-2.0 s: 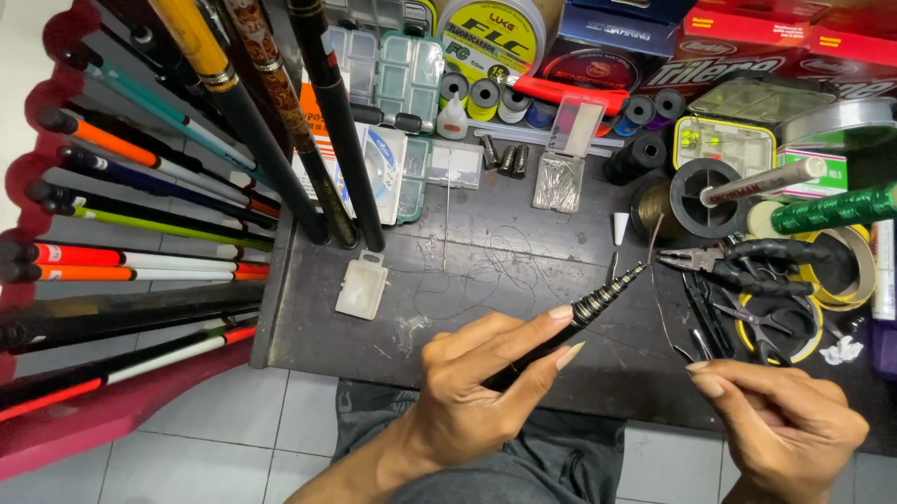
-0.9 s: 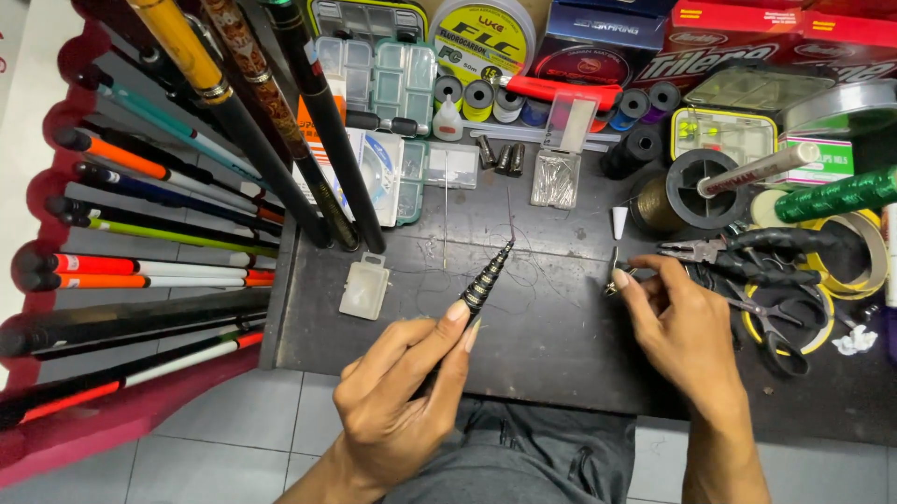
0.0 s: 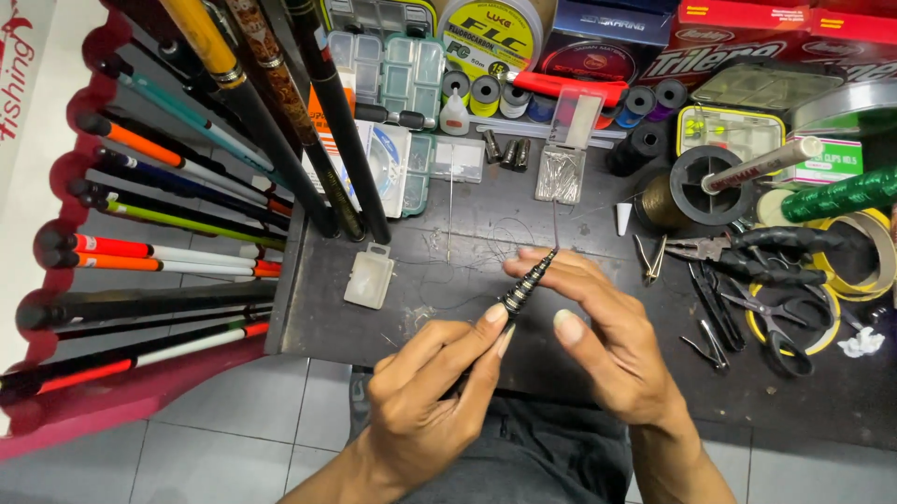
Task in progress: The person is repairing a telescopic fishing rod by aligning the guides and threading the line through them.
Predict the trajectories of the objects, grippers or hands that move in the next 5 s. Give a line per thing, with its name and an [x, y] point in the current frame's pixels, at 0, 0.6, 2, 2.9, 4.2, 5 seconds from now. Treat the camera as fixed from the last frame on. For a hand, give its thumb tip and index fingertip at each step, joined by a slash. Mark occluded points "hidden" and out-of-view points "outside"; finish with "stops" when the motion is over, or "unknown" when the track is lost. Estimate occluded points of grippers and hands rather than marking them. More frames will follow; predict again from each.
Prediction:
black telescopic fishing rod: [507, 308] [503, 300] [519, 293] [531, 309] [528, 333] [530, 336]
left hand: [502, 334]/[497, 312] [497, 328]/[494, 305] [514, 317]/[510, 299] [527, 337]/[520, 312] [534, 364]/[520, 326] [540, 365]/[525, 317]
right hand: [561, 322]/[526, 276] [593, 380]/[517, 364] [576, 303]/[567, 295] [596, 306]/[588, 280] [610, 326]/[594, 228] [610, 321]/[593, 228]

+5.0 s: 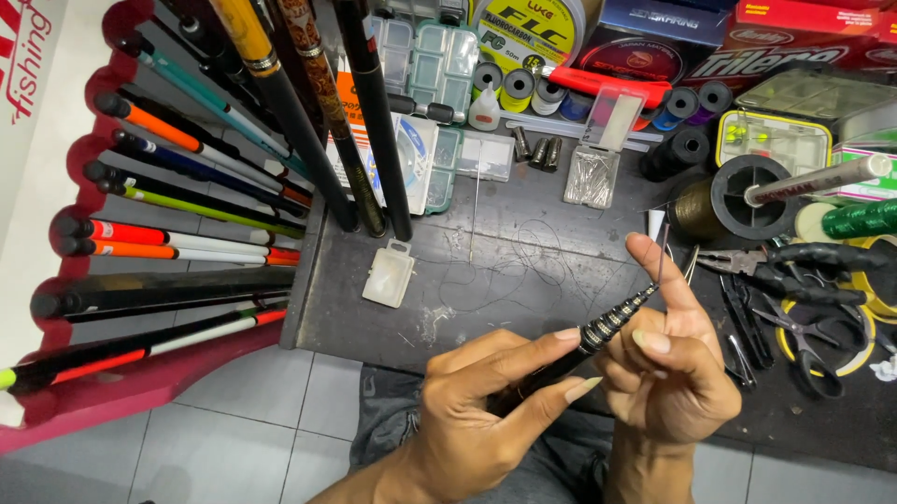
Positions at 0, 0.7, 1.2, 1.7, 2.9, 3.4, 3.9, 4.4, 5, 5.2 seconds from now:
black telescopic fishing rod: [572, 354] [578, 331] [575, 327] [574, 323] [571, 353] stops
left hand: [580, 386]/[568, 335] [564, 355]/[565, 331] [552, 343]/[563, 331] [553, 340]/[567, 330] [578, 369]/[552, 331] [578, 375]/[535, 339] [582, 383]/[554, 353] [576, 369]/[540, 330] [579, 373]/[542, 338] [579, 378]/[550, 356]
right hand: [652, 340]/[634, 238] [669, 334]/[545, 320] [626, 318]/[619, 308] [645, 328]/[649, 332] [636, 388]/[609, 349] [638, 393]/[612, 330] [657, 377]/[626, 299] [623, 379]/[590, 349] [645, 390]/[616, 277] [651, 383]/[614, 264]

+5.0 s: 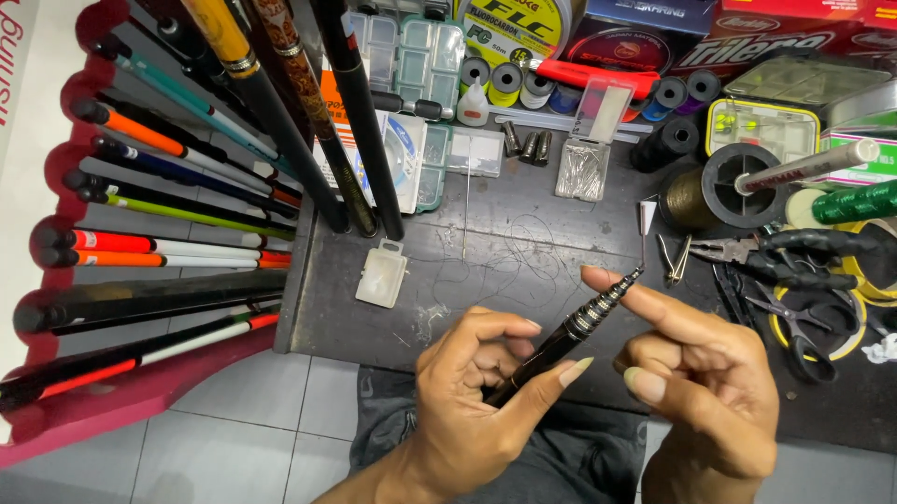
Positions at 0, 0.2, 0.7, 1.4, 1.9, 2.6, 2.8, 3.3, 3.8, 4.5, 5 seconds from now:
black telescopic fishing rod: [556, 344] [560, 346] [561, 344] [562, 332] [567, 321] [570, 323] [581, 315] [571, 321] [585, 306] [583, 313] [595, 313]
left hand: [575, 370]/[537, 335] [575, 375]/[545, 353] [571, 376]/[552, 359] [565, 364]/[564, 344] [562, 345]/[566, 354] [574, 354]/[551, 338] [573, 334]/[571, 347] [583, 360]/[560, 329] [572, 331]/[591, 326] [580, 336]/[586, 325] [583, 330]/[602, 335]
right hand: [641, 384]/[609, 271] [647, 378]/[607, 258] [640, 361]/[612, 240] [644, 344]/[623, 232] [642, 333]/[626, 226] [646, 322]/[632, 220] [653, 321]/[638, 218] [657, 319]/[642, 219] [661, 316]/[648, 217] [662, 316]/[654, 219] [657, 314]/[646, 220]

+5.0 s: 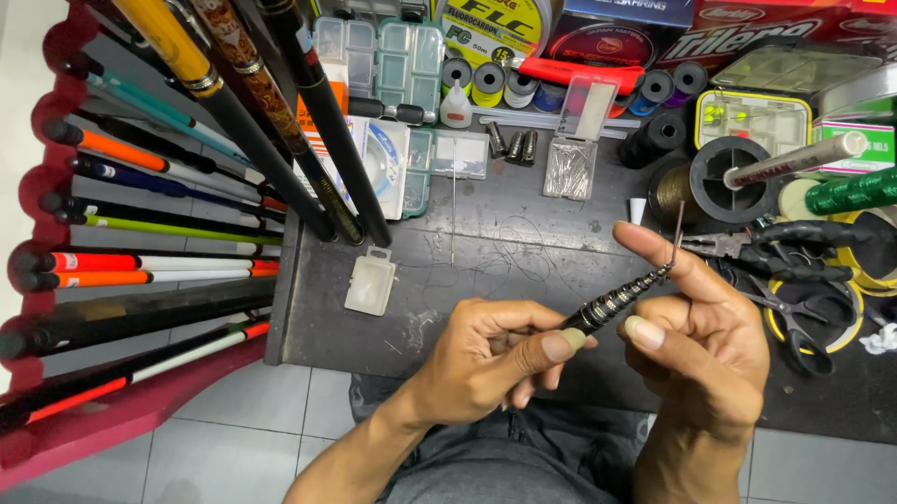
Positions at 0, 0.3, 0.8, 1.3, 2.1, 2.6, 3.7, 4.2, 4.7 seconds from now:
black telescopic fishing rod: [580, 323] [583, 326] [594, 317] [545, 310] [556, 321] [577, 378] [383, 333] [380, 330] [479, 328]
left hand: [567, 343]/[588, 345] [561, 330]/[595, 351] [577, 327]/[580, 380] [537, 316]/[537, 372] [548, 329]/[538, 387] [566, 383]/[545, 436] [388, 302]/[420, 349] [384, 298]/[415, 345] [472, 336]/[487, 390]
right hand: [641, 324]/[630, 226] [639, 322]/[627, 226] [627, 330]/[612, 233] [649, 416]/[649, 271] [776, 498]/[677, 313] [796, 352]/[635, 213] unknown

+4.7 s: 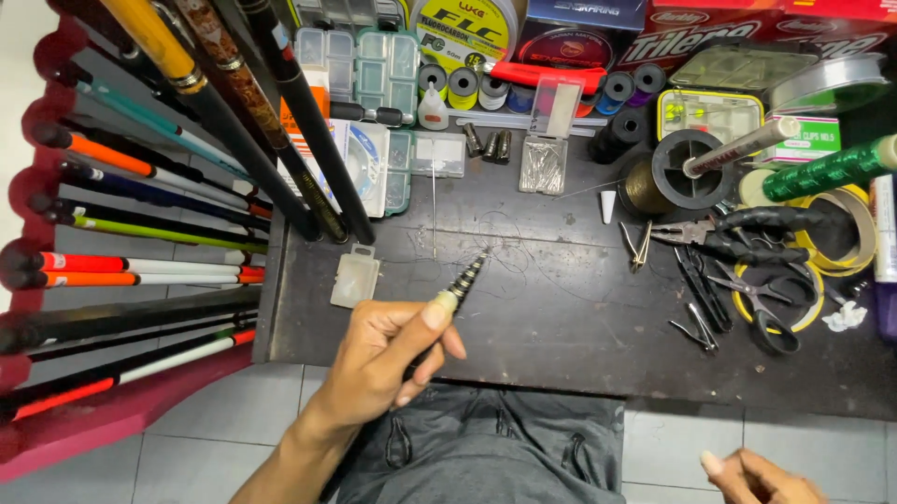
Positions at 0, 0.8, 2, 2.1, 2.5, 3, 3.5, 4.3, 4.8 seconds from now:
black telescopic fishing rod: [450, 304] [531, 301] [529, 300] [528, 297] [529, 301] [533, 311] [515, 319] [538, 318] [533, 321]
thin fishing line: hidden hidden [617, 308] [617, 306] [617, 301] [606, 306] [595, 331] [652, 302] [650, 302]
left hand: [443, 310]/[460, 363] [512, 312]/[519, 368] [513, 309]/[522, 366] [513, 308]/[522, 365] [515, 310]/[525, 367] [517, 311]/[535, 380] [519, 353]/[520, 357] [522, 327]/[553, 353] [537, 348]/[523, 352]

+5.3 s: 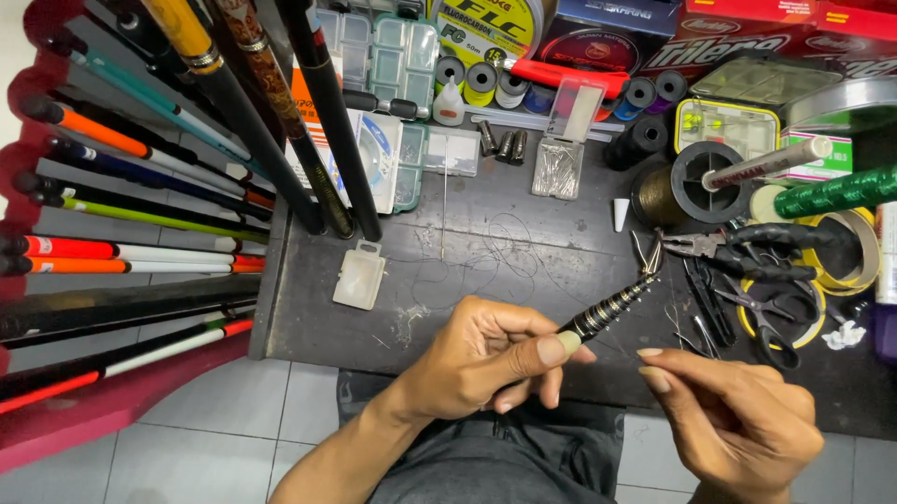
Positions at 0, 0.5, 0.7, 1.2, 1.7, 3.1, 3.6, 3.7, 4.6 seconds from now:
black telescopic fishing rod: [577, 330] [568, 337] [569, 337] [576, 334] [586, 340] [582, 333] [562, 340] [562, 338] [569, 334]
left hand: [564, 348]/[585, 359] [577, 364]/[555, 360] [573, 362]/[550, 360] [576, 357]/[562, 368] [570, 345]/[595, 372] [569, 350]/[569, 366] [572, 377]/[566, 345] [575, 371]/[553, 348] [576, 364]/[547, 347]
right hand: [650, 360]/[660, 353] [655, 364]/[664, 358] [651, 363]/[662, 356] [648, 362]/[659, 354] [641, 359]/[653, 351] [666, 354]/[675, 350] [667, 353]/[676, 350] [666, 353]/[674, 349] [699, 381]/[679, 361]

